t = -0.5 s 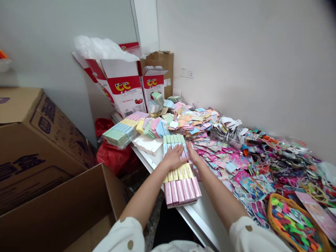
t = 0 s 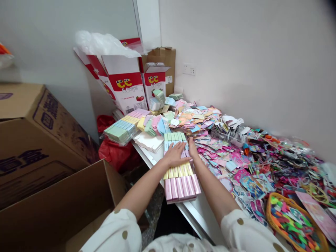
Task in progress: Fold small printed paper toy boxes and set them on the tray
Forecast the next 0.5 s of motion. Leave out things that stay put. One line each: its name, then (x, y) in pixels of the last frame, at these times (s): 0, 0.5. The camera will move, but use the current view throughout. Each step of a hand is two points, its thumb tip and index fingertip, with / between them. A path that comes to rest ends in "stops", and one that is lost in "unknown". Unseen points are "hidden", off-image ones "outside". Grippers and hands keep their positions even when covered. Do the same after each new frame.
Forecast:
left hand: (191, 159)/(187, 143) (174, 156)/(166, 145)
right hand: (191, 136)/(184, 136) (192, 154)/(191, 163)

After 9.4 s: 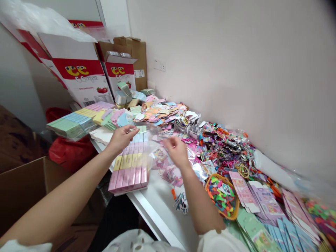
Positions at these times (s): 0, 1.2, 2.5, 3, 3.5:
tray of pastel paper boxes: (131, 158) (131, 158) (131, 158) (131, 158) (133, 172)
clear plastic bag: (155, 148) (154, 128) (134, 91) (134, 114) (136, 122)
left hand: (140, 130)/(138, 131) (150, 138)/(146, 139) (115, 86)/(106, 77) (122, 126)/(120, 129) (124, 139)/(128, 143)
right hand: (165, 141)/(168, 139) (164, 132)/(166, 131) (161, 94)/(162, 89) (146, 123)/(146, 129) (149, 135)/(148, 141)

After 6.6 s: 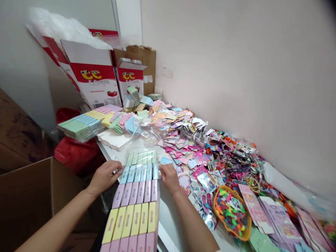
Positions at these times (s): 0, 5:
tray of pastel paper boxes: (134, 202) (139, 183)
clear plastic bag: (143, 155) (137, 193)
left hand: (123, 169)/(120, 172) (105, 183)/(113, 177)
right hand: (162, 169)/(158, 171) (158, 196)/(158, 189)

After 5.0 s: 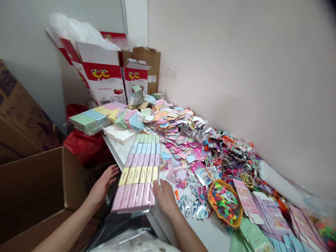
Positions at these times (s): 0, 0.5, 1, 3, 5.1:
left hand: (110, 168)/(117, 165) (137, 147)/(147, 149) (139, 141)/(135, 135) (115, 210)/(115, 203) unknown

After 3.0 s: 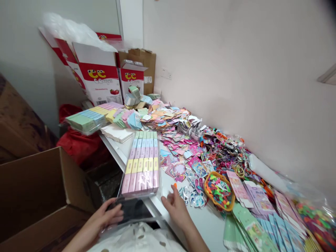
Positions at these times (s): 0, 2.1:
right hand: (164, 198)/(170, 185) (172, 207)/(171, 186)

